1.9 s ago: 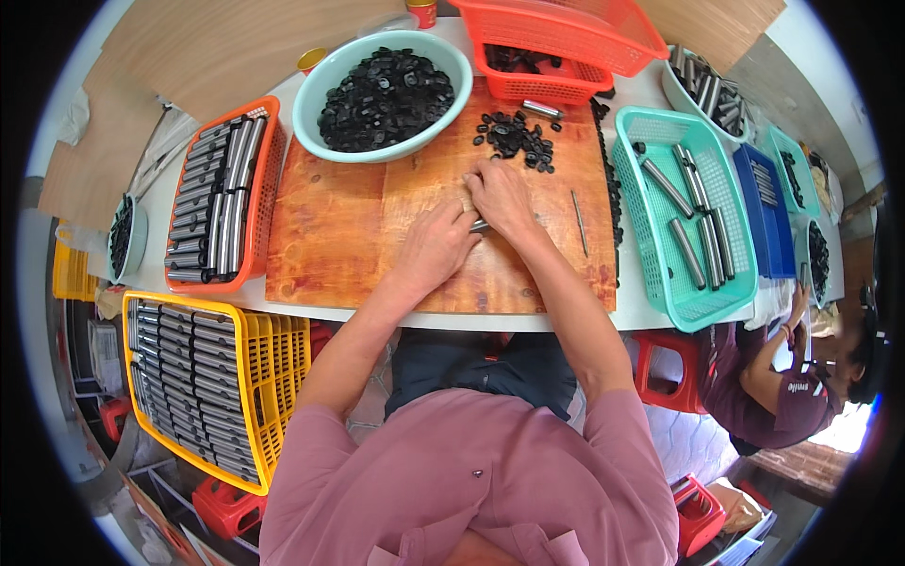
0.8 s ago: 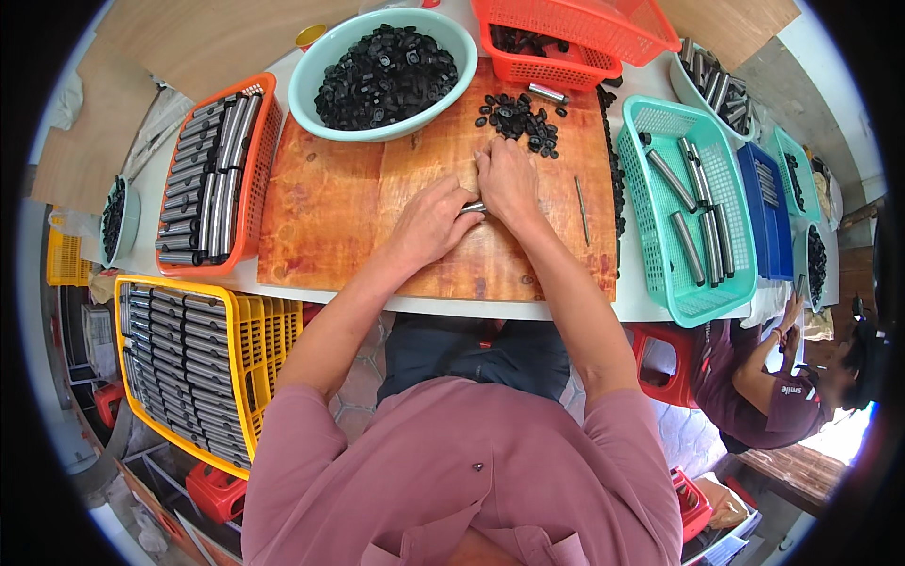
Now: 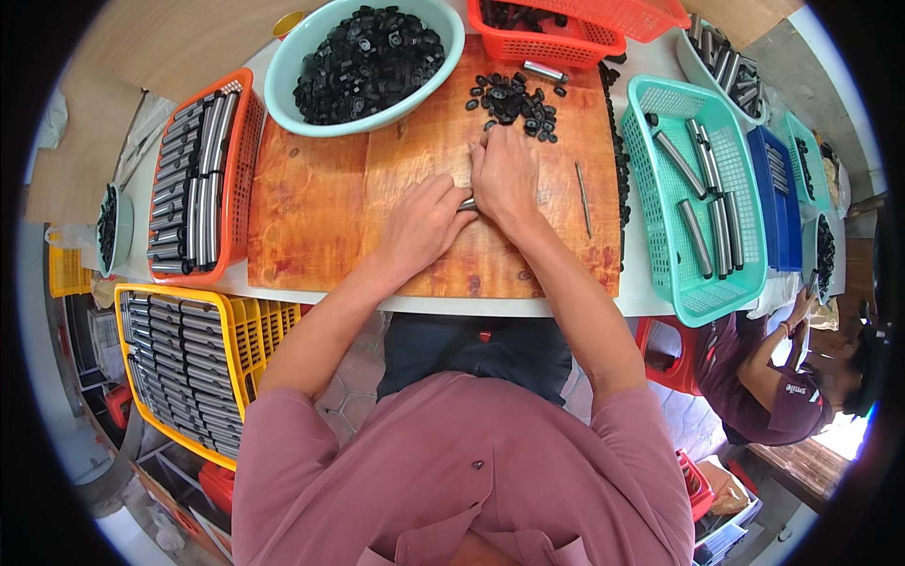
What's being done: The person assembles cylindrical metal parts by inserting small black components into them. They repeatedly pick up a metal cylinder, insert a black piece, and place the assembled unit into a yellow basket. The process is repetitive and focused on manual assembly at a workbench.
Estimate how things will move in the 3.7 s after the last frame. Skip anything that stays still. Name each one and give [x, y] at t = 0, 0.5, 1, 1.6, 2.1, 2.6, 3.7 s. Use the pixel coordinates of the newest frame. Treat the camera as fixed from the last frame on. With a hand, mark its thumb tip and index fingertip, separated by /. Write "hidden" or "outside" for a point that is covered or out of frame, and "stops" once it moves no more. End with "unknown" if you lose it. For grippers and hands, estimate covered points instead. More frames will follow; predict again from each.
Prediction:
steel cylinder with black fitting: [461, 207] [462, 208] [439, 205] [443, 214] [440, 212] [432, 213] [449, 199]
left hand: [470, 218]/[462, 204] [472, 218]/[468, 195] [430, 166]/[458, 174] [443, 174]/[465, 191] [446, 178]/[461, 194] [433, 173]/[453, 188] [438, 174]/[451, 161]
right hand: [475, 146]/[487, 143] [481, 139]/[491, 144] [510, 129]/[510, 143] [506, 129]/[502, 142] [504, 130]/[500, 143] [503, 130]/[500, 142] [463, 180]/[466, 174]

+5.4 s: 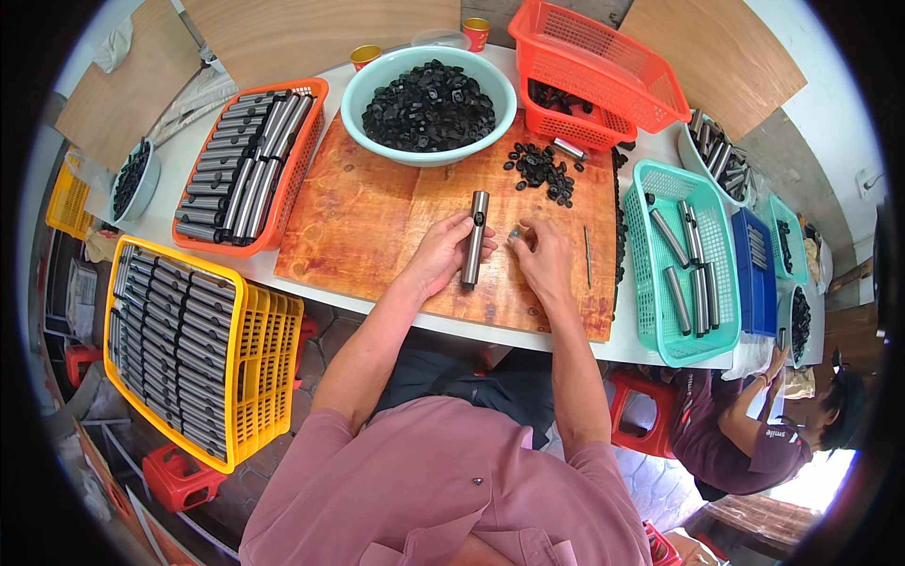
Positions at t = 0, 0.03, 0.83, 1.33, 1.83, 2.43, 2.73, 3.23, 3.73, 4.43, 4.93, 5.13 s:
steel cylinder with black fitting: [475, 239] [475, 239] [499, 255] [499, 257] [497, 257] [494, 257] [494, 255] [492, 259] [492, 259] [494, 263] [488, 265] [503, 271]
thin metal pick tool: [587, 256] [587, 256] [581, 239] [545, 238] [538, 239] [544, 242] [591, 228] [586, 241] [582, 254] stops
left hand: [470, 218]/[484, 217] [470, 218]/[484, 218] [495, 238]/[508, 231] [496, 239]/[509, 235] [494, 237]/[509, 232] [496, 236]/[509, 235] [488, 234]/[504, 233] [486, 239]/[502, 232] [487, 240]/[500, 227] [491, 240]/[504, 227] [492, 237]/[511, 245] [512, 246]/[522, 252]
right hand: [516, 240]/[524, 229] [524, 239]/[532, 229] [581, 244]/[582, 231] [541, 238]/[539, 230] [535, 240]/[531, 234] [546, 237]/[539, 235] [579, 231]/[584, 230] [576, 239]/[583, 234] [520, 238]/[526, 227] [503, 252]/[508, 237] [524, 250]/[527, 235] [534, 241]/[532, 230]

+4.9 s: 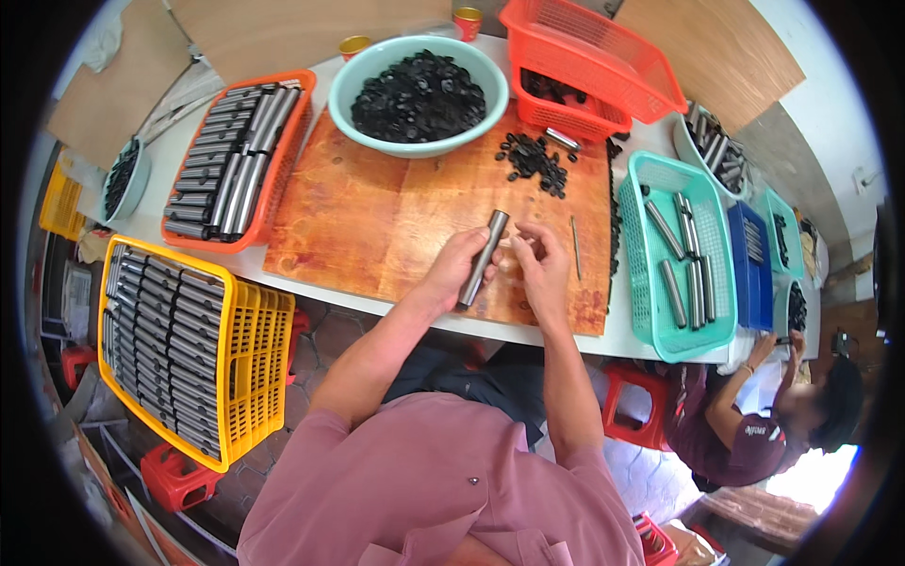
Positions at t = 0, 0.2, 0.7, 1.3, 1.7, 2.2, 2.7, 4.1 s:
steel cylinder with black fitting: [482, 259] [498, 264] [492, 256] [475, 235] [478, 244] [476, 247] [478, 254] [309, 226]
left hand: [487, 230]/[506, 238] [507, 239]/[517, 246] [500, 261]/[500, 249] [486, 249]/[492, 225] [487, 258]/[492, 236] [489, 256]/[486, 238] [487, 266]/[485, 251] [305, 200]/[319, 208]
right hand: [519, 244]/[523, 228] [530, 235]/[528, 224] [525, 240]/[525, 222] [512, 232]/[509, 218] [513, 240]/[513, 230] [491, 193]/[502, 193] [494, 204]/[505, 202] [528, 181]/[522, 203]

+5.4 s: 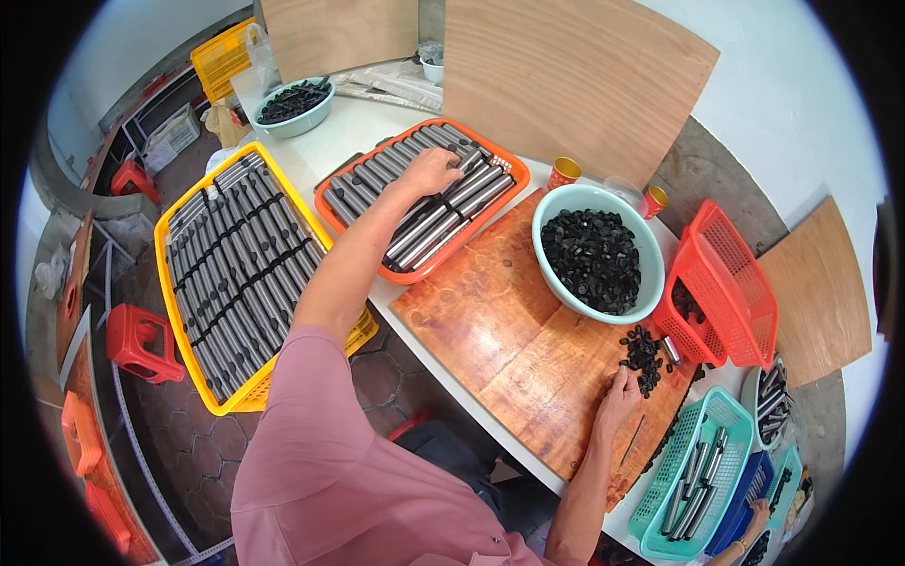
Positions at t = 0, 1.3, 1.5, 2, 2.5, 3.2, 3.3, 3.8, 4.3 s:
left hand: [460, 174]/[458, 165] [495, 182]/[487, 155] [494, 169]/[487, 146] [501, 192]/[499, 162] [493, 165]/[487, 141] [510, 186]/[505, 157] [509, 196]/[505, 164] [492, 187]/[497, 162] [488, 180]/[494, 154]

